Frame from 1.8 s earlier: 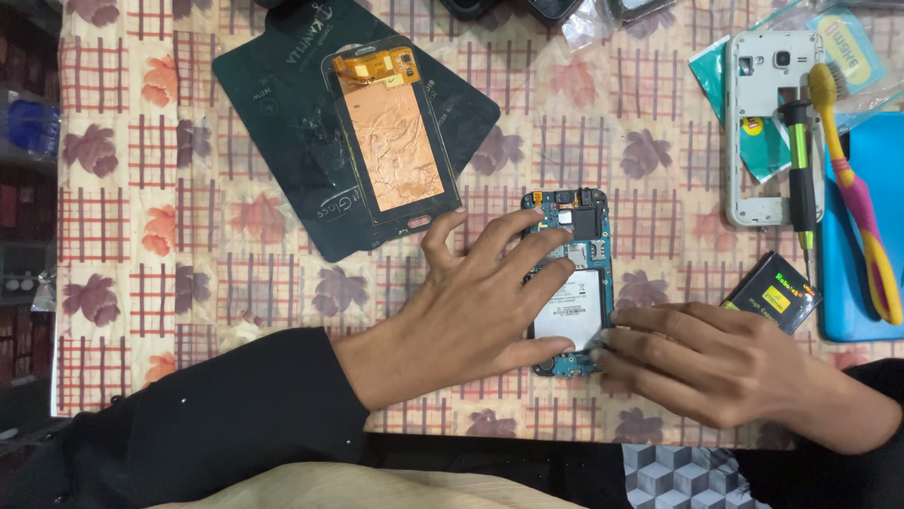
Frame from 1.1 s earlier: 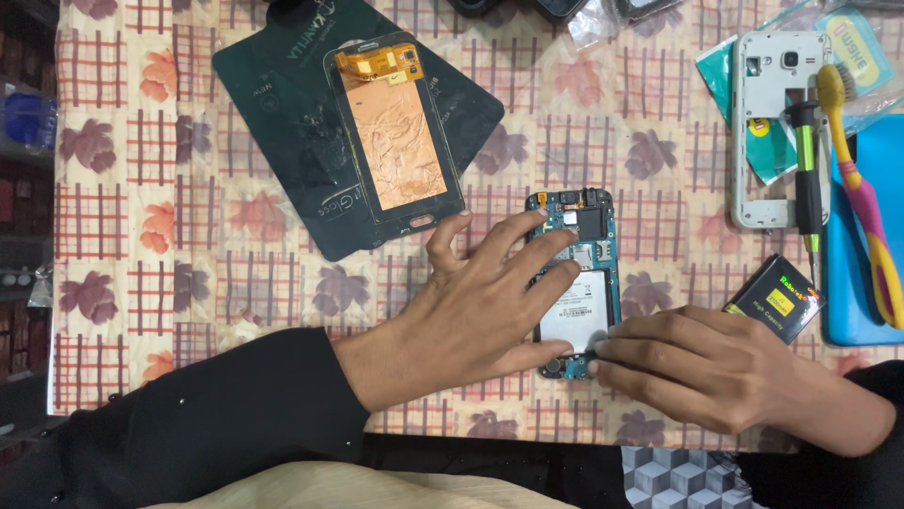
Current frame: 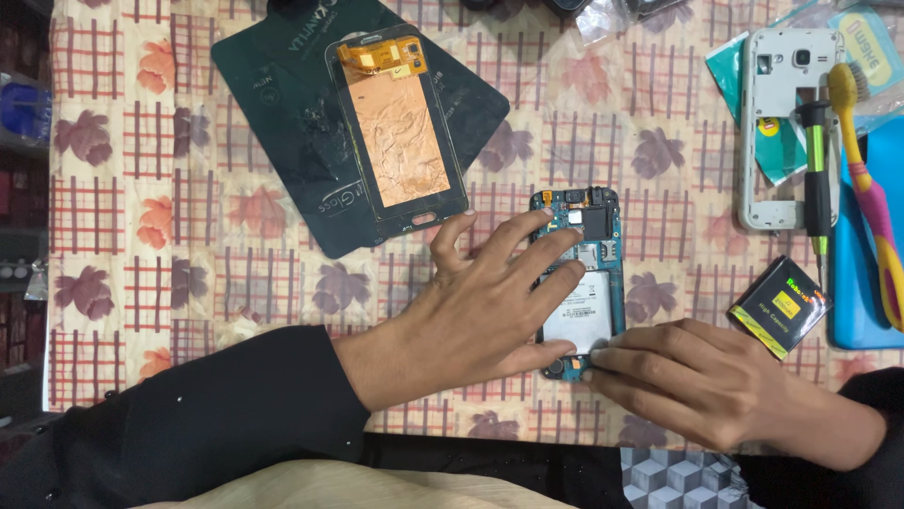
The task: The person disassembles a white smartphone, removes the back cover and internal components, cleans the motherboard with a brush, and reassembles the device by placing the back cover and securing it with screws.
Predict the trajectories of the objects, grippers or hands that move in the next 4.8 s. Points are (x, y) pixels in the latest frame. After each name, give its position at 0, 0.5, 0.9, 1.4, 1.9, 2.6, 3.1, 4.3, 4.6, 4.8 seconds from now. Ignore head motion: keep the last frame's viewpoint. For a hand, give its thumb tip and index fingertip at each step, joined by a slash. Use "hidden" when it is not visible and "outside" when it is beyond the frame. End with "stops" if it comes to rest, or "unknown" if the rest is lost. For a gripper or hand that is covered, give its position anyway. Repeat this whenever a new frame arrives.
L-shaped blue circuit board piece: (575, 372) (603, 362) (603, 358) (604, 358) (598, 361) (577, 370) (573, 374) (603, 377) stops
right hand: (627, 395)/(596, 370) (617, 349)/(622, 334) (630, 316)/(616, 296) (621, 360)/(613, 311) (619, 375)/(621, 349) (599, 378)/(600, 354) (594, 386)/(597, 365) (629, 405)/(625, 386) stops

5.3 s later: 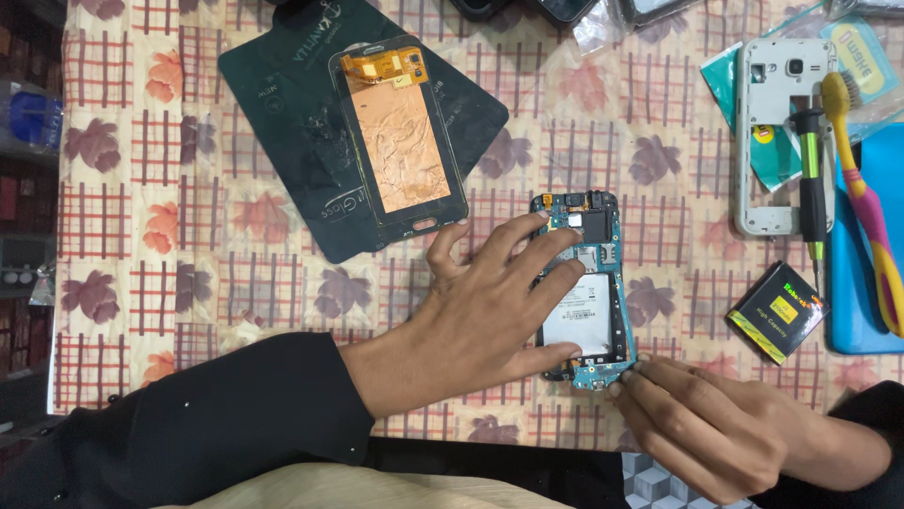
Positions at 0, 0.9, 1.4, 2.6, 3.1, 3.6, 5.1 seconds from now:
left hand: (574, 358)/(568, 273) (578, 370)/(567, 272) (577, 369)/(568, 272) (577, 373)/(570, 267) (580, 375)/(569, 262) (580, 368)/(572, 262) (571, 345)/(571, 267)
right hand: (631, 401)/(630, 385) (647, 409)/(632, 387) (649, 413)/(633, 390) (635, 396)/(594, 370) (639, 339)/(623, 314) (656, 341)/(629, 311) (673, 327)/(630, 301)

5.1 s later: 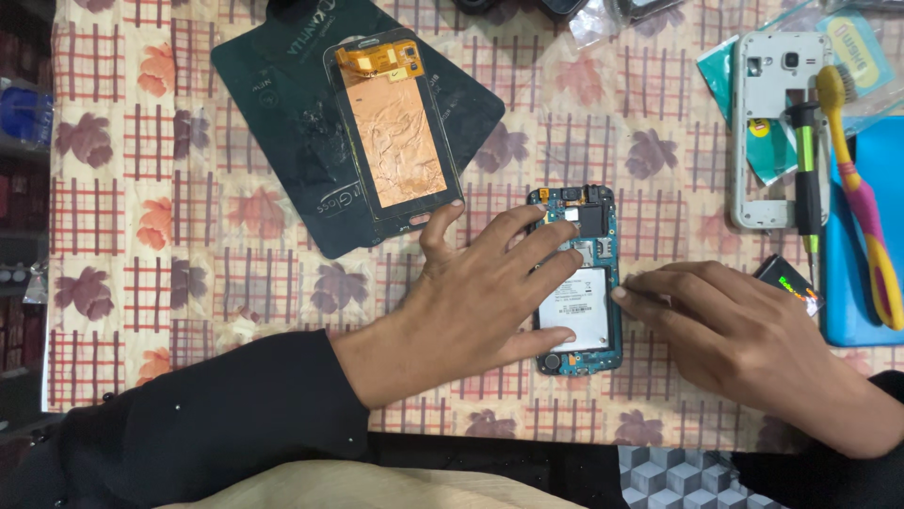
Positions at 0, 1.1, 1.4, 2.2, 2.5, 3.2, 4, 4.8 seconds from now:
open phone chassis with motherboard: (575, 280) (575, 307) (575, 307) (583, 316) stops
copper-backed phone display panel: (393, 134) (393, 134) (393, 134) (418, 139) (422, 138) (432, 154) (435, 151) (451, 158)
L-shaped blue circuit board piece: (599, 361) (603, 387) stops
left hand: (568, 341)/(567, 264) (426, 260)/(422, 121) (408, 184)/(385, 95) (383, 76)/(363, 65) (390, 72)/(371, 62) (406, 86)/(389, 79) (409, 88)/(389, 77) (423, 102)/(415, 94)
right hand: (670, 323)/(627, 297) (811, 219)/(798, 205) (847, 198)/(839, 183) (600, 419)/(620, 216) (604, 411)/(609, 219) (595, 354)/(612, 208) (618, 404)/(657, 187) (617, 403)/(655, 239)

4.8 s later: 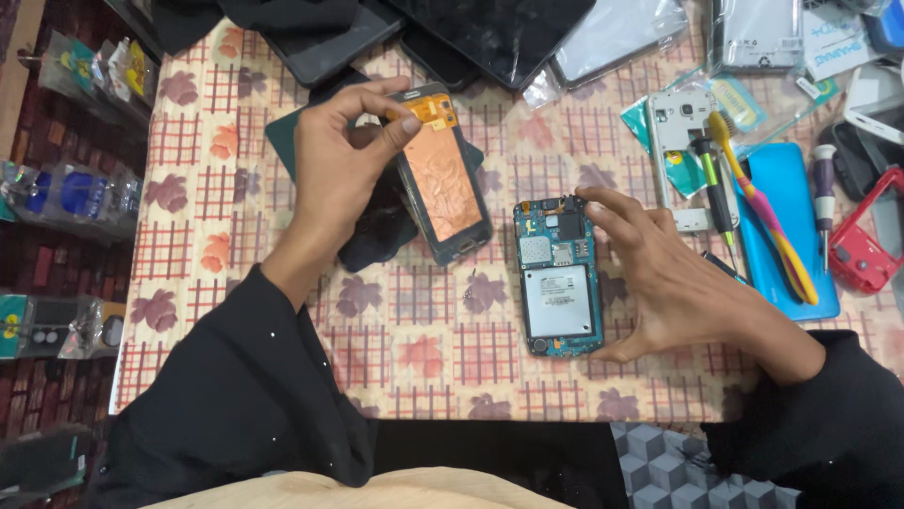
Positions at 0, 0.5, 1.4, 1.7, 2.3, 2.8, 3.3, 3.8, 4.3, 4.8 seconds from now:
open phone chassis with motherboard: (558, 276) (558, 278) (581, 266) (581, 278) (578, 283) (574, 284) (566, 280) (560, 279) (558, 279) (555, 287)
copper-backed phone display panel: (439, 175) (471, 202) (523, 276) (526, 283) (527, 285) (526, 290) (524, 292) (520, 299) (521, 301) (519, 308)
L-shaped blue circuit board piece: (583, 344) (586, 345) (601, 344) (602, 351) (600, 351) (597, 350) (590, 342) (591, 344) (593, 349) (593, 356)
left hand: (416, 120)/(410, 117) (454, 153)/(449, 153) (513, 230)/(522, 218) (517, 240)/(533, 226) (511, 250)/(525, 237) (514, 247)/(528, 224) (517, 236)/(520, 226) (522, 251)/(518, 206) (515, 244)/(516, 199) (514, 251)/(515, 202)
right hand: (596, 363)/(594, 202) (602, 333)/(594, 178) (617, 267)/(614, 176) (611, 273)/(606, 183) (607, 277)/(601, 189) (606, 277)/(602, 193) (601, 275)/(599, 189) (602, 276)/(597, 196) (602, 280)/(599, 209) (599, 288)/(592, 226)

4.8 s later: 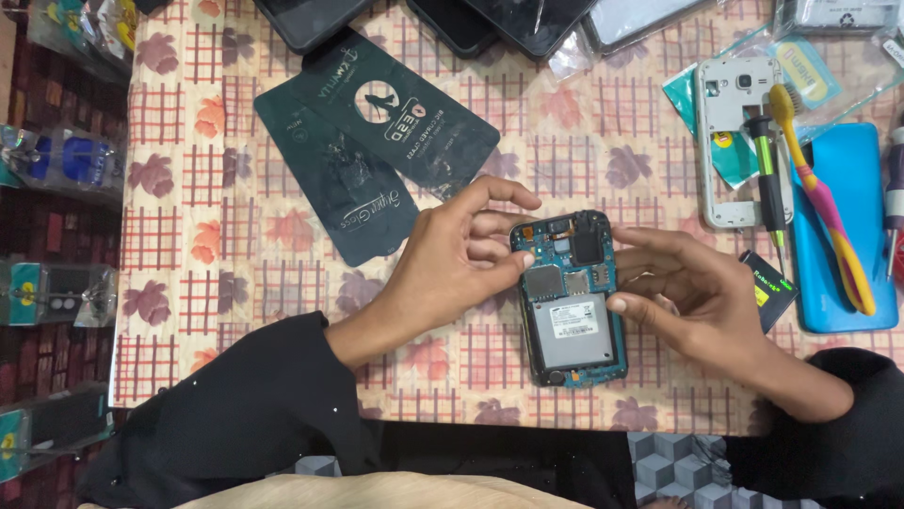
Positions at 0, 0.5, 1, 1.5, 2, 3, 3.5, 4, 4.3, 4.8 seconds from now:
open phone chassis with motherboard: (569, 298) (571, 293) (568, 278) (565, 285) (568, 283) (569, 298) (570, 288) (568, 290) (572, 284) (574, 276)
L-shaped blue circuit board piece: (606, 372) (609, 365) (610, 349) (609, 358) (610, 352) (617, 370) (615, 361) (615, 362) (616, 354) (612, 351)
left hand: (526, 260)/(530, 205) (528, 252)/(508, 216) (519, 238)/(513, 196) (512, 248)/(512, 202) (514, 250)/(514, 207) (512, 278)/(501, 219) (513, 260)/(520, 195) (514, 262)/(518, 202) (517, 256)/(518, 206) (515, 244)/(516, 205)
right hand: (617, 299)/(614, 231) (626, 290)/(642, 233) (619, 290)/(607, 227) (615, 301)/(606, 233) (617, 294)/(606, 228) (618, 317)/(601, 244) (614, 292)/(598, 220) (613, 298)/(596, 225) (616, 294)/(603, 221) (623, 285)/(612, 217)

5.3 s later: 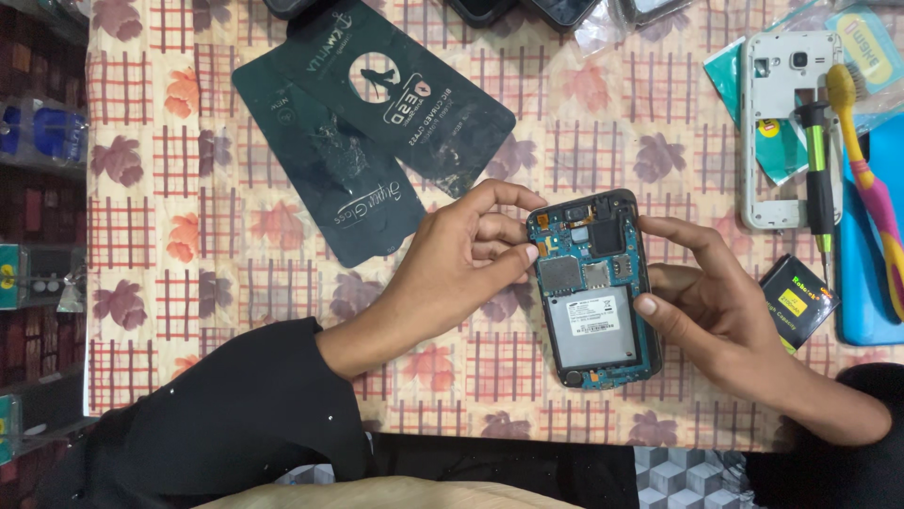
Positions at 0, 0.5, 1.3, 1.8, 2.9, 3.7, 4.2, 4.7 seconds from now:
open phone chassis with motherboard: (593, 290) (594, 296) (591, 320) (596, 309) (594, 307) (594, 319) (592, 308) (591, 309)
L-shaped blue circuit board piece: (631, 375) (636, 380) (634, 403) (634, 391) (632, 390) (632, 406) (629, 390) (629, 391)
left hand: (533, 254)/(540, 209) (541, 259)/(541, 218) (545, 275)/(513, 225) (555, 273)/(522, 234) (546, 273)/(534, 233) (545, 275)/(528, 228) (547, 244)/(555, 230) (555, 248)/(565, 245)
right hand: (646, 300)/(640, 222) (628, 328)/(644, 236) (624, 337)/(625, 245) (630, 334)/(641, 243) (629, 340)/(644, 251) (628, 355)/(671, 213) (626, 345)/(653, 217) (624, 344)/(631, 238)

